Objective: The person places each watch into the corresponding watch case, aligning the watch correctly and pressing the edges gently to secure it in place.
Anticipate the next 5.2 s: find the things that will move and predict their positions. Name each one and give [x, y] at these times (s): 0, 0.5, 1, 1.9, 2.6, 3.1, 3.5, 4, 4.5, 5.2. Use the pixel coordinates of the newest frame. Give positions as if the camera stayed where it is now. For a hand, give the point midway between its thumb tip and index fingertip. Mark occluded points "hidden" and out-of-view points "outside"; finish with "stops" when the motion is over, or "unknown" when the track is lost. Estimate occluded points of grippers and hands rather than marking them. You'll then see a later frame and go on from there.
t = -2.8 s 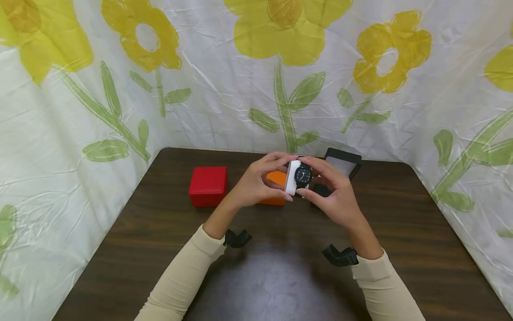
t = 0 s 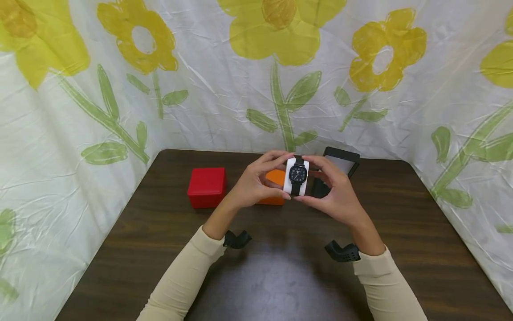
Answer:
black wristwatch: [298, 175] [297, 174] [297, 174] [295, 170] [299, 171] [304, 173] [312, 173] [319, 177] [327, 180] [332, 182]
white watch cushion: [296, 177] [296, 177] [296, 176] [294, 174] [297, 175] [303, 177] [310, 178] [317, 181] [325, 184] [330, 186]
left hand: [287, 176] [288, 177] [288, 176] [285, 172] [290, 173] [295, 176] [303, 176] [311, 179] [318, 183] [323, 184]
right hand: [297, 180] [296, 180] [298, 179] [296, 176] [299, 177] [304, 179] [311, 180] [318, 183] [326, 186] [330, 187]

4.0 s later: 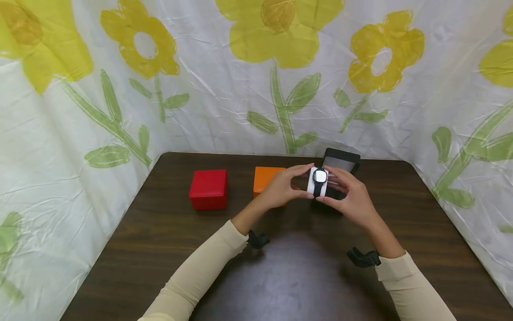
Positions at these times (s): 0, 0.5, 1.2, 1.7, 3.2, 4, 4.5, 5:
black wristwatch: [320, 177] [327, 181] [333, 182] [334, 183] [333, 187] stops
white watch cushion: [317, 182] [325, 185] [330, 187] [332, 187] [331, 190] stops
left hand: [311, 180] [319, 184] [324, 185] [326, 185] stops
right hand: [319, 183] [327, 187] [331, 188] [333, 188] [334, 192] stops

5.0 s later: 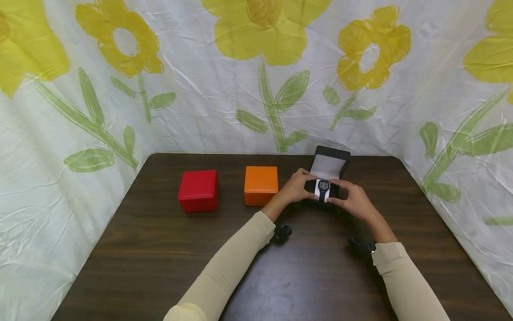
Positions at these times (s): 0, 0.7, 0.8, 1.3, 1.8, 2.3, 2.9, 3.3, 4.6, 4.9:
right hand: [326, 190] [353, 166] [356, 162] [348, 148] [340, 145] [335, 151] [335, 155] [335, 159] [332, 171] [332, 172]

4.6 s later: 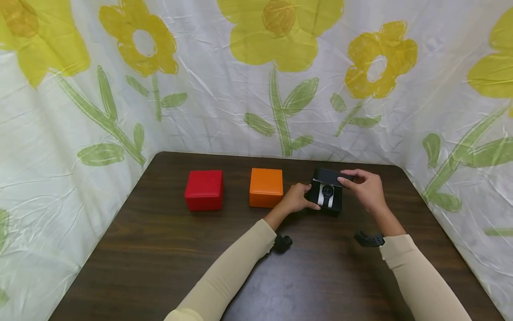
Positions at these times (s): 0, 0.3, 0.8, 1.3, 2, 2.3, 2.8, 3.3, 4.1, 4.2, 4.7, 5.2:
left hand: [312, 196] [312, 196] [312, 196] [312, 196] [312, 196] [312, 196] [312, 196] [312, 196] [313, 196] [312, 196] [314, 192] [314, 186]
right hand: [337, 175] [337, 177] [336, 179] [336, 180] [335, 184] [335, 186] [332, 194] [330, 198] [331, 199] [331, 199] [331, 199] [329, 195]

